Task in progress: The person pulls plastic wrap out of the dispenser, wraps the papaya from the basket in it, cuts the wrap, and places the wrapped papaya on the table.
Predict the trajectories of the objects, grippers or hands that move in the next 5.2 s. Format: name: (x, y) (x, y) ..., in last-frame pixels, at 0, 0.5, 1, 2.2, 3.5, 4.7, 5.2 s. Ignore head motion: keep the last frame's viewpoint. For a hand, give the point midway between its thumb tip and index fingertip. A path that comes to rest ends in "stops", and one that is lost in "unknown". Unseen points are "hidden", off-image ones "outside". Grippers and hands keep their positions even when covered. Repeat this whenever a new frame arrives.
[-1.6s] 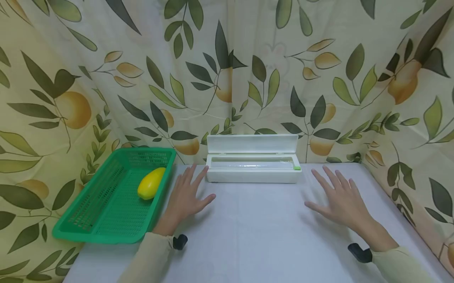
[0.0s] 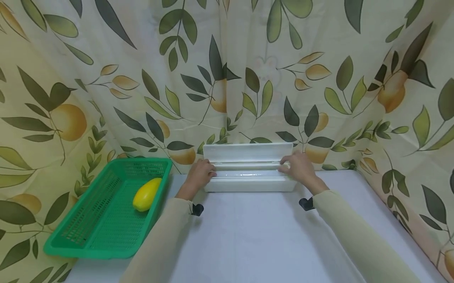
left hand: (224, 173) (224, 174) (224, 173) (220, 170) (221, 170) (216, 160) (215, 156)
right hand: (287, 167) (287, 167) (284, 169) (292, 166) (293, 165) (299, 155) (303, 150)

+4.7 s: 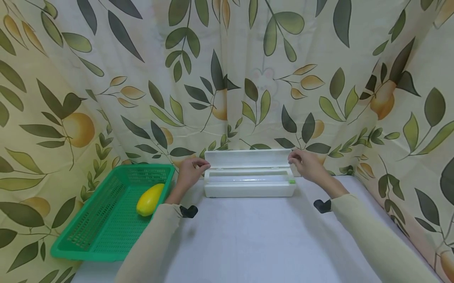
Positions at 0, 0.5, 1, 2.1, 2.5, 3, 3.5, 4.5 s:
left hand: (217, 165) (216, 161) (215, 159) (213, 155) (211, 152) (209, 148) (207, 147) (203, 148)
right hand: (297, 160) (300, 155) (301, 152) (306, 148) (307, 145) (310, 140) (313, 138) (321, 141)

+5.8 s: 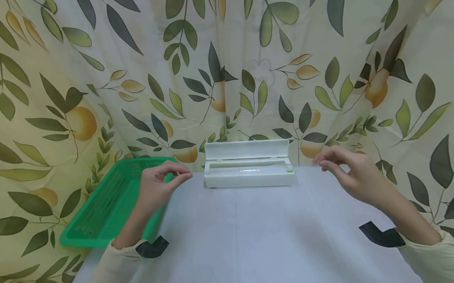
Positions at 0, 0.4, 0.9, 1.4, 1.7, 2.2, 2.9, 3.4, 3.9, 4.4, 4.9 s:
clear plastic wrap sheet: (251, 169) (251, 187) (251, 203) (251, 207) (250, 210) (251, 215) stops
left hand: (198, 174) (200, 204) (204, 236) (211, 236) (212, 243) (215, 249) (215, 243) (216, 246) (216, 246) (215, 245) (203, 213)
right hand: (326, 164) (326, 196) (317, 227) (313, 231) (310, 239) (310, 247) (307, 247) stops

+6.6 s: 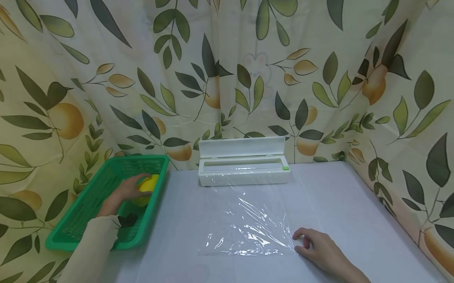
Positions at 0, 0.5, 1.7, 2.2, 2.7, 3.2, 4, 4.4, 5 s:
yellow papaya: (145, 190) (145, 190) (137, 176) (150, 163) (204, 179) (236, 202) (245, 211) stops
clear plastic wrap sheet: (246, 214) (246, 214) (246, 213) (246, 214) (246, 214) (248, 219) (247, 227) stops
left hand: (159, 185) (160, 186) (147, 173) (160, 163) (211, 181) (242, 204) (251, 211) stops

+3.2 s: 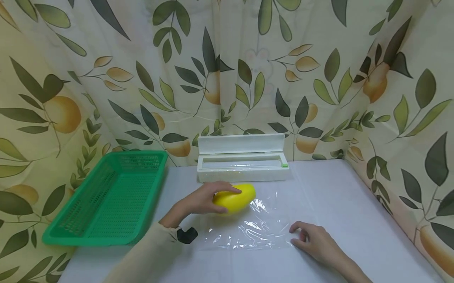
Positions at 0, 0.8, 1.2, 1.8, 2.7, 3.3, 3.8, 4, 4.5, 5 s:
yellow papaya: (235, 199) (244, 208) (244, 207) (244, 208) (243, 208) (243, 208) (243, 208) (243, 208) (243, 208) (242, 199)
clear plastic wrap sheet: (246, 216) (245, 224) (245, 224) (245, 224) (245, 222) (245, 219) (245, 215) (245, 210) (244, 202) (244, 194)
left hand: (241, 201) (250, 208) (250, 207) (248, 208) (219, 227) (211, 247) (210, 244) (210, 238) (211, 218) (211, 199)
right hand: (297, 237) (296, 236) (297, 235) (296, 236) (297, 244) (299, 245) (301, 239) (302, 231) (299, 212) (298, 198)

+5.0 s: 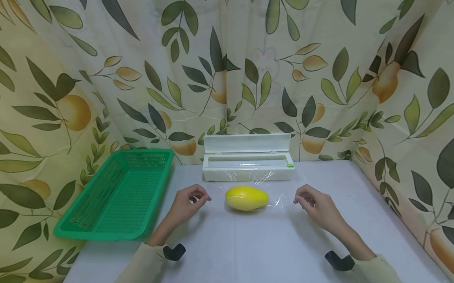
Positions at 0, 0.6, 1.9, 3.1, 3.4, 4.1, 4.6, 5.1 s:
yellow papaya: (247, 198) (246, 195) (245, 189) (246, 189) (245, 189) (245, 187) stops
clear plastic wrap sheet: (249, 193) (248, 191) (246, 188) (246, 188) (246, 188) (246, 185) stops
left hand: (216, 197) (216, 190) (221, 182) (229, 182) (245, 186) (248, 185) stops
right hand: (304, 198) (302, 190) (288, 187) (283, 185) (265, 188) (264, 184) (260, 184) (260, 183)

